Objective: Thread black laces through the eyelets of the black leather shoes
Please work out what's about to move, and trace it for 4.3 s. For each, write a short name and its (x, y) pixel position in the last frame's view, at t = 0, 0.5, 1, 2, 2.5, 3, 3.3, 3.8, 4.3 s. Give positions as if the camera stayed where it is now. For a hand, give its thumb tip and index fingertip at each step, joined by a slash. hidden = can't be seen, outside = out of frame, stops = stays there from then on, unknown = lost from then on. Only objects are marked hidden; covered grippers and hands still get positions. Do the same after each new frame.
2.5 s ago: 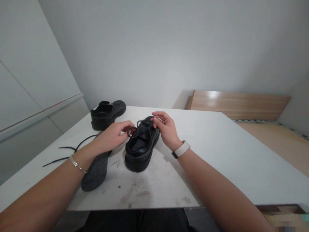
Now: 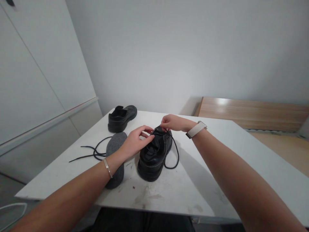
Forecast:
black shoelace: (174, 143) (177, 77) (206, 47) (70, 107) (104, 154) (59, 169) stops
gray felt insole: hidden hidden hidden hidden hidden hidden (156, 125) (110, 135) (119, 147)
left hand: (155, 136)/(154, 132) (153, 135)/(153, 134) (151, 136)/(149, 137) (88, 94)/(85, 104) (120, 133)/(123, 131) (121, 162)/(122, 152) (126, 171)/(127, 157) (105, 160)/(72, 139) (124, 172)/(127, 156)
right hand: (161, 127)/(163, 130) (184, 66)/(183, 64) outside (124, 91)/(122, 91) (153, 155)/(153, 152) (155, 148)/(155, 148) (158, 126)/(160, 128) (96, 155)/(100, 153) (140, 168)/(143, 152)

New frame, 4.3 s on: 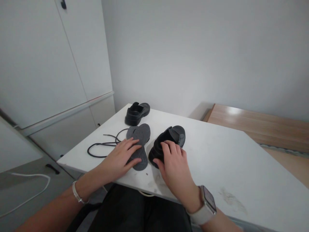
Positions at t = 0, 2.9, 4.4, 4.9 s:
black leather shoe: (167, 145) (159, 120) stops
gray felt insole: (138, 138) (136, 149) (135, 156) (135, 157)
left hand: (141, 159)/(142, 147) (156, 126)/(155, 119) (154, 127)/(156, 118) (154, 128)/(156, 119)

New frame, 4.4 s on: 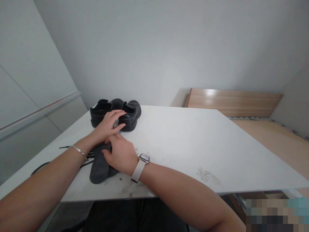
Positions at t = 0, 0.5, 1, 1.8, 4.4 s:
black leather shoe: (130, 115) (130, 115) (130, 115) (127, 115) (162, 148)
gray felt insole: (100, 164) (102, 164) (101, 165) (165, 148) (175, 153)
left hand: (125, 124)/(127, 114) (126, 125)/(127, 114) (126, 126)/(127, 114) (127, 116)/(128, 113) (158, 119)/(158, 120)
right hand: (102, 150)/(106, 144) (107, 150)/(107, 147) (109, 150)/(108, 148) (181, 149)/(172, 150) (158, 136)/(157, 136)

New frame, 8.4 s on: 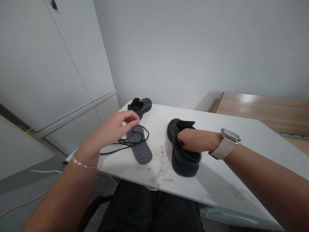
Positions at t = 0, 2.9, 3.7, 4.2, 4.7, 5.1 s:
black shoelace: (123, 145) (194, 186) (176, 135) (171, 135) (169, 122) (172, 126)
left hand: (141, 122)/(141, 124) (127, 171)/(134, 177) (187, 127)/(195, 118) (172, 92)/(169, 94) unknown

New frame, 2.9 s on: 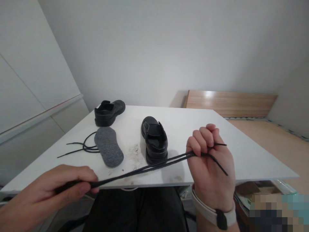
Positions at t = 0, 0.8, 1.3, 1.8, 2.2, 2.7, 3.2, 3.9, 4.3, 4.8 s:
black shoelace: (147, 168) (139, 130) (133, 131) (140, 121) (141, 123) (140, 130) (140, 129) (139, 131) stops
left hand: (87, 176)/(96, 181) (147, 121)/(152, 112) (126, 90)/(125, 92) unknown
right hand: (212, 124)/(214, 131) (155, 95)/(149, 96) (162, 88)/(155, 91) (219, 106)/(218, 105) (205, 111)/(202, 113) (187, 111)/(187, 112) (167, 120)/(167, 120) (163, 123)/(163, 123) (159, 121)/(160, 122) (164, 126)/(164, 127)

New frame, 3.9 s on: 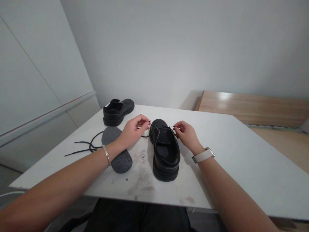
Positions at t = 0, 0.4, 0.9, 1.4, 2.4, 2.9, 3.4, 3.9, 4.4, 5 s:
left hand: (150, 124)/(150, 125) (153, 128)/(154, 129) (151, 132)/(153, 133) (152, 132)/(154, 133) (151, 133)/(153, 134) (152, 131)/(154, 132) (155, 131)/(155, 133) stops
right hand: (173, 128)/(174, 128) (170, 126)/(171, 127) (176, 132)/(175, 133) (176, 132)/(173, 133) (177, 133)/(173, 134) (176, 132)/(173, 133) (175, 131)/(172, 132) (176, 133)/(173, 133) (176, 132)/(173, 133) (176, 129)/(173, 131)

